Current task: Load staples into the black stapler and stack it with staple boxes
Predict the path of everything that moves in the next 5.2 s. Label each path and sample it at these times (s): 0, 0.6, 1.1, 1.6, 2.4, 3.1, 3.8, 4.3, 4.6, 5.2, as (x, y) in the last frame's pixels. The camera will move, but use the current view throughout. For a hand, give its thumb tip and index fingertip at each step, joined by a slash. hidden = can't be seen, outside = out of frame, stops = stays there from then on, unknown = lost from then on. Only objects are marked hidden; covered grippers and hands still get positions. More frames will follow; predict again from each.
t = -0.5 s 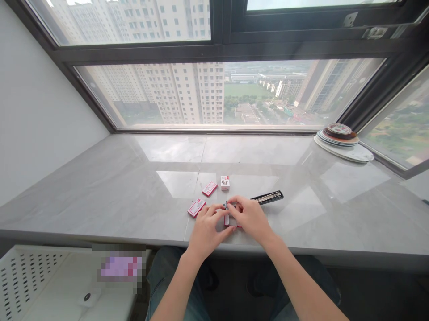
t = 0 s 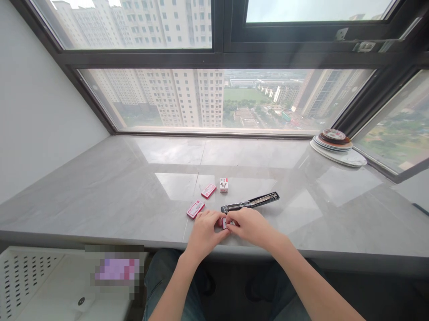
black stapler: (250, 202) (250, 202) (252, 206) (234, 206) (248, 209) (248, 205) (185, 203) (175, 196) stops
pink staple box: (227, 223) (235, 224) (237, 225) (237, 225) (208, 208) hidden hidden hidden (166, 204) (166, 204)
small white patterned box: (224, 185) (224, 185) (224, 185) (224, 185) (224, 185) (225, 185) (179, 191) (170, 186) stops
left hand: (229, 229)/(228, 223) (226, 223)/(230, 219) (245, 230)/(237, 211) (243, 231)/(238, 212) (212, 208)/(210, 191) (228, 196)/(228, 184) (179, 201)/(183, 189) (170, 195)/(174, 184) (162, 191)/(165, 179) (226, 209)/(225, 194)
right hand: (231, 225)/(232, 229) (244, 228)/(243, 226) (273, 201)/(269, 196) (231, 208)/(235, 204) (244, 204)/(245, 202) (248, 199)/(247, 196) (185, 199)/(184, 200) (176, 191)/(175, 193) (193, 192)/(194, 185) (239, 213)/(238, 197)

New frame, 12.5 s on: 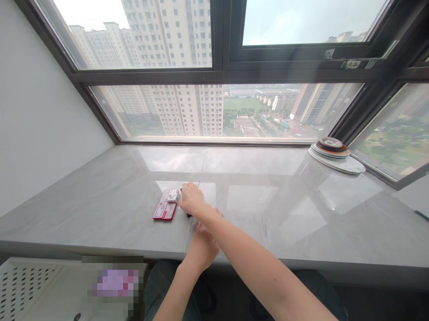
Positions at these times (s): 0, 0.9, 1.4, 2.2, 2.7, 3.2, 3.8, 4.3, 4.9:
black stapler: (187, 206) (238, 200) (239, 200) (239, 200) (239, 200) (239, 200) (239, 200) (239, 200) (242, 203)
pink staple box: (169, 211) (169, 211) (172, 212) (237, 222) (237, 224) (240, 225) (233, 224) (237, 225) (233, 225)
silver strip of staples: hidden hidden hidden hidden (225, 223) (233, 224) (233, 224) (233, 224) (230, 215)
left hand: (220, 231)/(224, 214) (227, 220)/(225, 202) (179, 218)/(173, 210) (227, 228)/(228, 218) (227, 228)/(230, 218) (223, 220)/(224, 210) (225, 218)/(228, 219) (226, 217)/(229, 220) (226, 211)/(224, 206)
right hand: (182, 199)/(184, 191) (262, 190)/(257, 189) (263, 219)/(262, 213) (247, 218)/(252, 224) (234, 224)/(235, 224) (248, 225)/(244, 214) (232, 224)/(232, 224) (243, 229)/(240, 223) (232, 215)/(229, 215)

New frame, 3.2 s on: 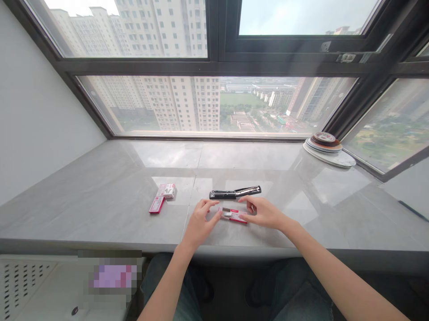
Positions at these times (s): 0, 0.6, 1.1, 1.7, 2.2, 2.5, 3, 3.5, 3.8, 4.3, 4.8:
black stapler: (235, 193) (235, 193) (235, 193) (238, 195) (241, 200) (241, 200) (238, 200) (228, 201) (239, 200) (236, 202) (235, 203)
pink staple box: (236, 217) (229, 215) (233, 216) (229, 216) (229, 216) (229, 216) (229, 216) (229, 216) (228, 214) (226, 209) (226, 215)
silver strip of staples: (227, 214) (227, 214) (227, 214) (226, 206) (224, 201) (223, 204) hidden hidden hidden hidden hidden
left hand: (219, 212)/(220, 202) (221, 210)/(225, 211) (222, 209)/(225, 212) (222, 204)/(220, 199) (224, 208)/(221, 204) (224, 209)/(221, 205) (224, 209)/(221, 204) (212, 204)/(219, 196) (225, 222)/(245, 223) (231, 217)/(230, 194) (169, 200)/(154, 195)
right hand: (243, 217)/(240, 206) (229, 216)/(229, 216) (239, 220)/(236, 215) (228, 207)/(226, 207) (227, 203)/(225, 203) (230, 202)/(229, 207) (253, 193)/(249, 188) (228, 203)/(231, 202) (235, 193)/(237, 194) (237, 196)/(233, 195) (235, 197)/(234, 195)

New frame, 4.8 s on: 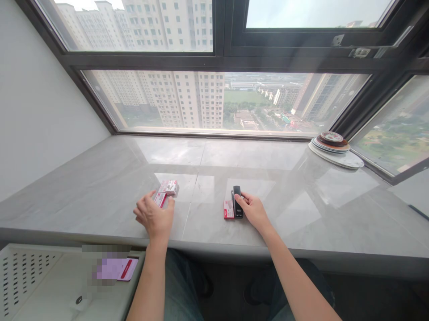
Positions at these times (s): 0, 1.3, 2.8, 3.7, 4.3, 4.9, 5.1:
pink staple box: (160, 200) (233, 215) (233, 215) (233, 215) (233, 215) hidden hidden
pink staple box: (164, 186) (164, 186) (221, 209) (229, 211) stops
small white patterned box: (172, 187) (172, 187) (172, 187) (172, 187) (172, 187) (226, 197) (229, 197)
left hand: (171, 197)/(156, 191) (218, 203)/(219, 189) (221, 198)/(216, 213) (234, 227)/(235, 205) (175, 180)/(173, 179) (224, 189)/(226, 196) (226, 192)/(227, 195)
right hand: (237, 196)/(236, 194) (237, 198)/(237, 196) (238, 198)/(237, 197) (238, 201)/(236, 200) (244, 201)/(242, 197) (229, 224)/(232, 204) (232, 224)/(231, 208)

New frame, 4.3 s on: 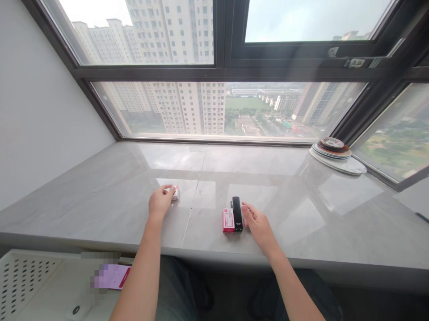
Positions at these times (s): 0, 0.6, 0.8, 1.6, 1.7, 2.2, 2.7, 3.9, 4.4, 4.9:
black stapler: (237, 214) (236, 213) (237, 212) (303, 203) stops
pink staple box: (229, 218) (226, 220) (229, 221) (297, 210) stops
small white patterned box: (173, 193) (226, 204) (229, 203) (290, 195) (288, 196) stops
left hand: (176, 186)/(174, 185) (224, 196)/(226, 203) (226, 199)/(228, 202) (291, 191)/(288, 192) (282, 191)/(276, 192) (220, 214)/(219, 199) stops
right hand: (244, 208)/(243, 204) (229, 231)/(232, 210) (232, 232)/(232, 215) (300, 219)/(304, 207) (308, 220)/(313, 201) (237, 215)/(238, 199) unknown

